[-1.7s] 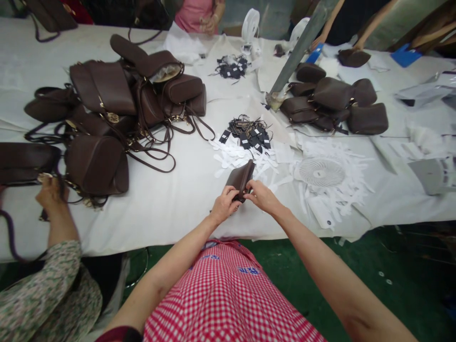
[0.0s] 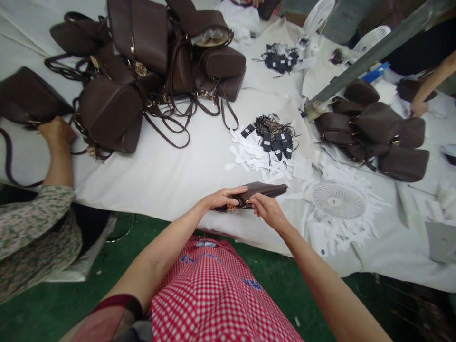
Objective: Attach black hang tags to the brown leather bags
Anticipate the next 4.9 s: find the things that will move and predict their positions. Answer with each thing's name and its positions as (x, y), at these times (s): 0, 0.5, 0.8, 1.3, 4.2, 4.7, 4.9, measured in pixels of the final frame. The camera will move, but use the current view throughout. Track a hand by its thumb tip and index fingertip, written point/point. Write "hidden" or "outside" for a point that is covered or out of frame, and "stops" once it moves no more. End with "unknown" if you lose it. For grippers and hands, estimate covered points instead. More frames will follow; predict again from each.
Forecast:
brown leather bag with long strap: (107, 112) (107, 112) (107, 112) (107, 112) (139, 116) (177, 140) (210, 159)
black hang tag: (219, 209) (210, 203) (210, 200) hidden hidden hidden hidden
left hand: (238, 206)/(248, 192) (241, 204)/(248, 189) (242, 203)/(249, 190) (245, 210)/(248, 197) (123, 115)/(114, 106) (165, 138)/(155, 128) (215, 160)/(222, 150)

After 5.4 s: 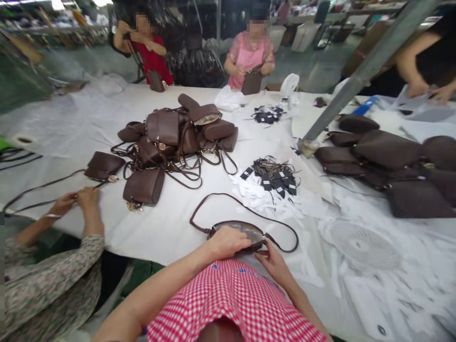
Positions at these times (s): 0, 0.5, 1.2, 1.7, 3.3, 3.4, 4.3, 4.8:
brown leather bag with long strap: (239, 237) (232, 228) (235, 225) (233, 227) hidden (228, 225) (224, 236) (221, 236)
black hang tag: hidden hidden (288, 188) (276, 245) hidden hidden (219, 250) (225, 245)
left hand: (241, 244)/(247, 247) (228, 234)/(236, 235) (227, 226)/(231, 228) (222, 225)/(225, 222) unknown
right hand: (257, 253)/(259, 235) (279, 210)/(275, 210) (290, 186)/(290, 189) (270, 231)/(275, 234) unknown

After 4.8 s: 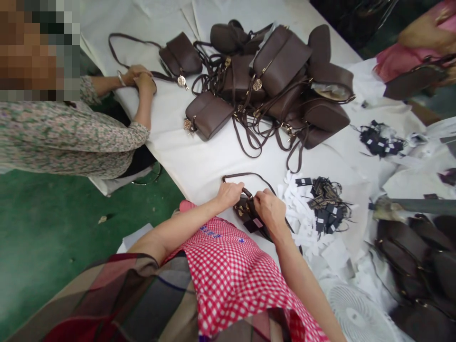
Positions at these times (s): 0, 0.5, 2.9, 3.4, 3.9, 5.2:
brown leather bag with long strap: (255, 215) (257, 214) hidden hidden (299, 232) (272, 221)
black hang tag: (254, 224) (248, 216) hidden hidden hidden (243, 209)
left hand: (239, 191)/(241, 190) (245, 198)/(251, 190) unknown

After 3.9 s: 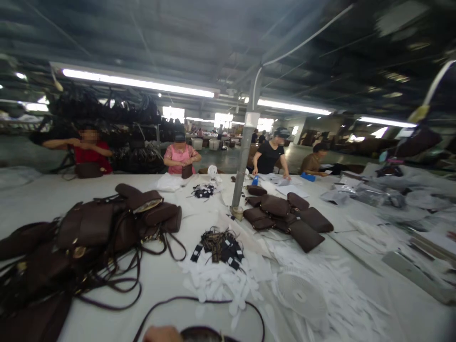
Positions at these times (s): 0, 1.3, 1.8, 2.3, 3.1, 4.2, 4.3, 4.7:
brown leather bag with long strap: (202, 335) outside outside outside outside (204, 326) (200, 335) outside
left hand: (185, 283)/(178, 274) outside outside outside outside (174, 319)/(173, 313) (161, 333)/(160, 324) outside
right hand: (147, 333)/(148, 314) (162, 340)/(154, 341) outside outside outside outside outside (172, 334)/(166, 315)

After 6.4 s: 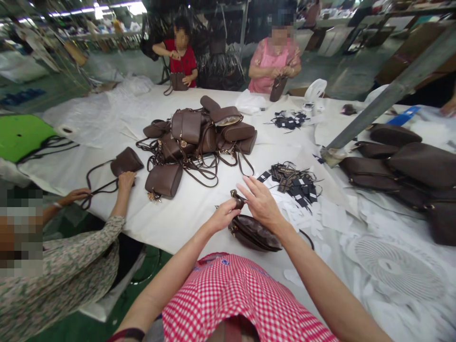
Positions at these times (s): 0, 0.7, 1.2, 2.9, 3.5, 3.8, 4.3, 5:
brown leather bag with long strap: (255, 234) (250, 237) (248, 237) (249, 239) (240, 239) (246, 238) (243, 240) (246, 238)
left hand: (240, 212)/(246, 210) (228, 218)/(234, 217) (208, 178)/(212, 184) unknown
right hand: (249, 199)/(237, 190) (297, 191)/(299, 196) (282, 217)/(277, 213) (239, 202)/(248, 198) (240, 215)/(236, 211) (251, 217)/(250, 216) (260, 220)/(260, 222) (265, 216)/(264, 216)

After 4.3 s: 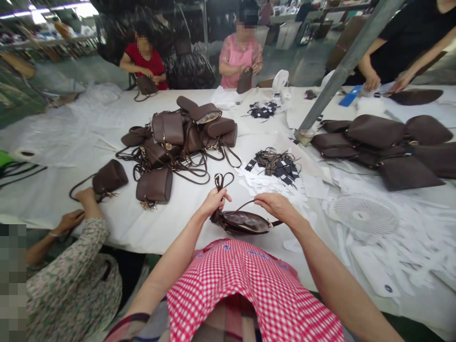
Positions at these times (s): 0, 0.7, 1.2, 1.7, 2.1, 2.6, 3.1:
brown leather bag with long strap: (244, 223) (246, 220) (244, 221) (246, 219) (251, 215) (255, 215) (252, 218)
white paper strip: hidden hidden hidden hidden (302, 242) (290, 241) (311, 237)
left hand: (229, 188)/(227, 198) (242, 210)/(238, 216) (243, 211)/(247, 207) (243, 208)/(242, 207) (243, 197)/(235, 198) stops
right hand: (256, 202)/(255, 204) (259, 198)/(258, 198) (249, 206)/(239, 188) (247, 196)/(244, 194) (303, 226)/(308, 229) (295, 243)/(292, 239) (309, 223)/(294, 225)

